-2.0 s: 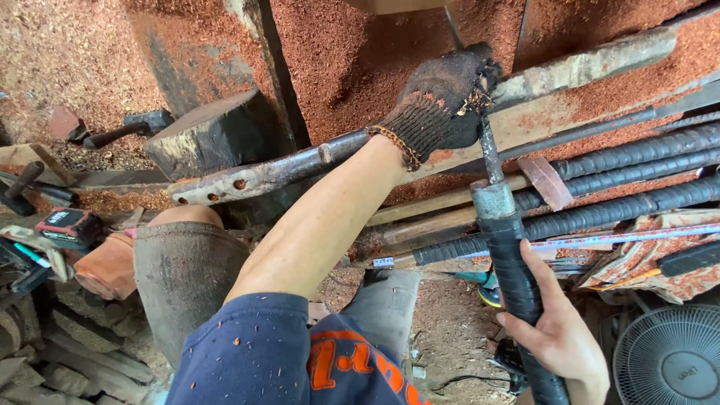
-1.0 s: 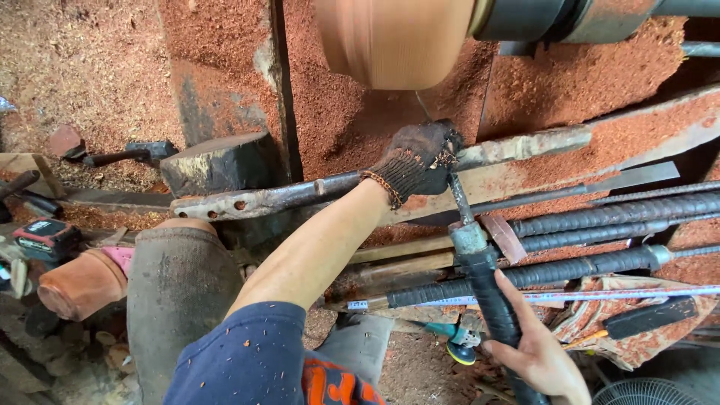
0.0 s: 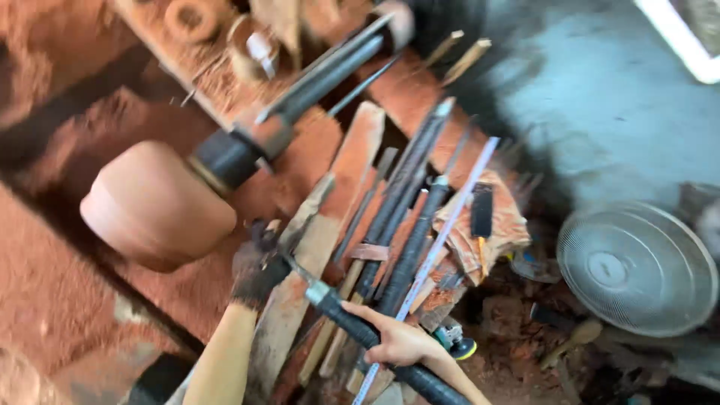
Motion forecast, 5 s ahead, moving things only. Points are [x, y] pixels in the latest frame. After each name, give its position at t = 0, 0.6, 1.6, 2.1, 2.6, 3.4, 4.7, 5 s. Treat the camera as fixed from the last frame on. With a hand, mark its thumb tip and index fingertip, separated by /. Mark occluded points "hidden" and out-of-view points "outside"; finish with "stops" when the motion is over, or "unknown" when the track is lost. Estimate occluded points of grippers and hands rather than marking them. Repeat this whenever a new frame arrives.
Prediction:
long turning chisel with black taped handle: [351, 323] outside [428, 347] [519, 352] [530, 315] [551, 246] [474, 221] [478, 212]
metal tool rest bar with three holes: [264, 276] [264, 276] [222, 312] [310, 370] [324, 357] [275, 397] stops
round wooden workpiece: [158, 207] [168, 273] outside outside outside outside [192, 305] [202, 295]
left hand: [287, 248]/[287, 229] [223, 283]/[192, 243] [224, 353]/[204, 334] [164, 365]/[124, 351] outside [321, 358]/[319, 339] [227, 239]/[219, 242] [230, 251]/[222, 259]
right hand: [368, 360]/[343, 304] outside [422, 378]/[422, 309] [518, 367]/[514, 328] unknown

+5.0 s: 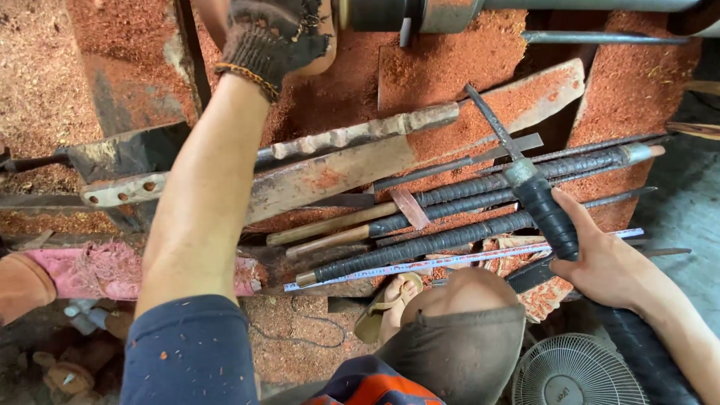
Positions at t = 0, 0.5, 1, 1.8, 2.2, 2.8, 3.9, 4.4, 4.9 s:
long turning chisel with black taped handle: [546, 214] [541, 217] [567, 271] [458, 193] [443, 186] [430, 197] [437, 194] [431, 200] [429, 204]
metal tool rest bar with three holes: [277, 151] [277, 151] [290, 142] [279, 142] stops
round wooden workpiece: [268, 23] [308, 50] [301, 59] [293, 70] hidden hidden hidden hidden hidden
left hand: [316, 25]/[301, 28] [320, 96]/[303, 82] [345, 137]/[314, 139] [362, 102]/[357, 114] [361, 109]/[355, 100] [355, 107]/[353, 99] [356, 111]/[354, 101] [354, 115]/[355, 103] [358, 105]/[352, 99]
right hand: [556, 265]/[563, 188] [548, 275]/[559, 209] [579, 339]/[588, 265] [492, 254]/[479, 176] [469, 235]/[455, 167] [450, 248]/[446, 183] [460, 245]/[449, 180] [451, 250]/[443, 185] [444, 253]/[440, 190]

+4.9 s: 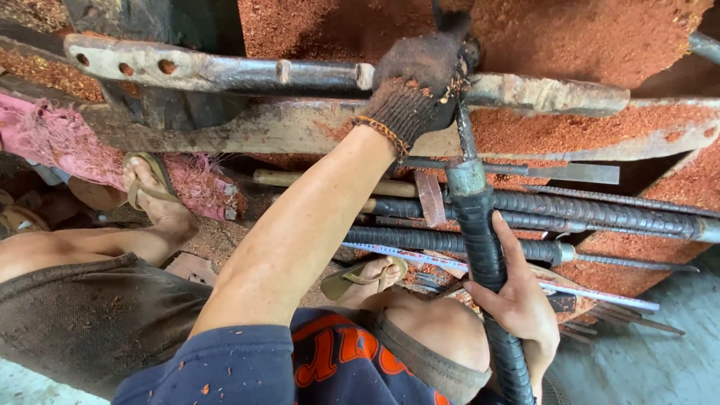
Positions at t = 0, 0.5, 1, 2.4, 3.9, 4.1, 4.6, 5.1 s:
long turning chisel with black taped handle: [479, 231] [494, 224] [518, 213] [479, 226] [524, 209] [526, 208] [503, 214] [479, 220]
left hand: [456, 67]/[450, 54] [452, 69]/[449, 63] [447, 76]/[448, 63] [446, 74]/[449, 58] [442, 85]/[443, 62] [441, 83]/[446, 62] [441, 79]/[446, 52] [442, 75]/[445, 59]
right hand: [467, 287]/[496, 217] [489, 284]/[514, 209] [521, 280]/[534, 195] [471, 282]/[498, 214] [538, 273]/[540, 186] [535, 276]/[544, 186] [504, 278]/[521, 202] [471, 279]/[494, 212]

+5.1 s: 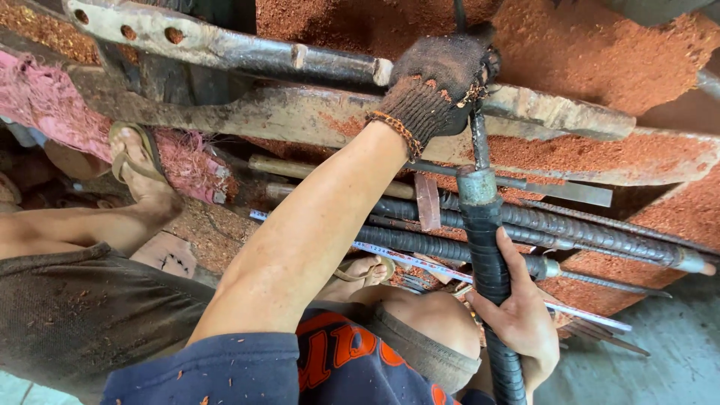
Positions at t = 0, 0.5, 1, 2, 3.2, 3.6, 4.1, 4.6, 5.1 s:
long turning chisel with black taped handle: [486, 240] [497, 241] [476, 238] [481, 235] [483, 234] [501, 232] [479, 235] [466, 236] [479, 232]
left hand: [469, 89]/[474, 73] [471, 88]/[468, 72] [466, 81]/[473, 57] [472, 75]/[478, 52] [477, 66]/[476, 50] [480, 67]/[471, 58] [470, 72]/[472, 56] [470, 69]/[465, 58] [470, 71]/[468, 61]
right hand: [469, 298]/[500, 233] [481, 301]/[511, 232] [457, 293]/[492, 230] [463, 290]/[496, 227] [469, 292]/[500, 225] [488, 297]/[516, 226] [462, 291]/[494, 228] [448, 291]/[480, 230] [462, 291]/[496, 226]

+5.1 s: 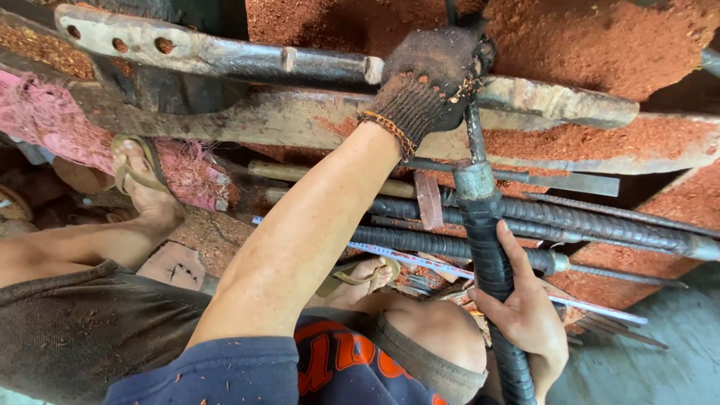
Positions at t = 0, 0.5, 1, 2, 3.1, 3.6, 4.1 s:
long turning chisel with black taped handle: [486, 234] [513, 230] [479, 240] [415, 265] [448, 244] [423, 243] [397, 246]
left hand: [468, 70]/[466, 60] [464, 79]/[467, 66] [458, 83]/[468, 48] [432, 105]/[443, 90] [437, 97]/[450, 80] [419, 94]/[423, 75] [422, 94]/[435, 80]
right hand: [471, 294]/[504, 226] [503, 296]/[529, 221] [461, 295]/[492, 230] [385, 320]/[436, 257] [429, 310]/[467, 230] [400, 310]/[448, 238] [370, 303]/[423, 246]

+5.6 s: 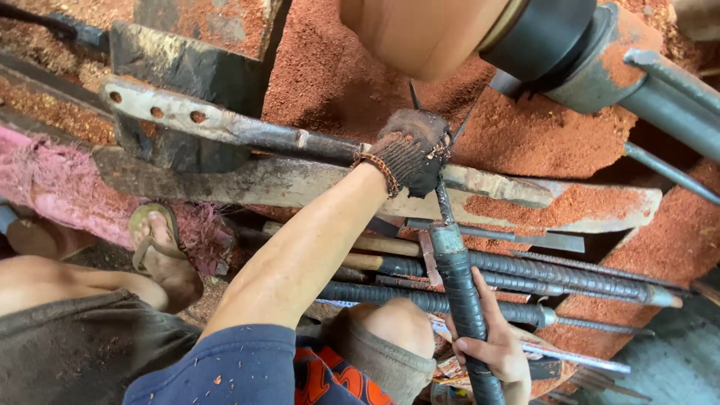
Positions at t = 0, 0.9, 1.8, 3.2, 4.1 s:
long turning chisel with black taped handle: [458, 281] [421, 293] [401, 295] [434, 285] [426, 288]
left hand: [418, 181]/[421, 159] [419, 180]/[433, 158] [407, 168]/[415, 154] [411, 157]/[411, 147] [418, 148]/[422, 130]
right hand: [459, 346]/[474, 271] [400, 357]/[439, 297] [367, 370]/[417, 310] [417, 368]/[450, 292] [405, 370]/[445, 297]

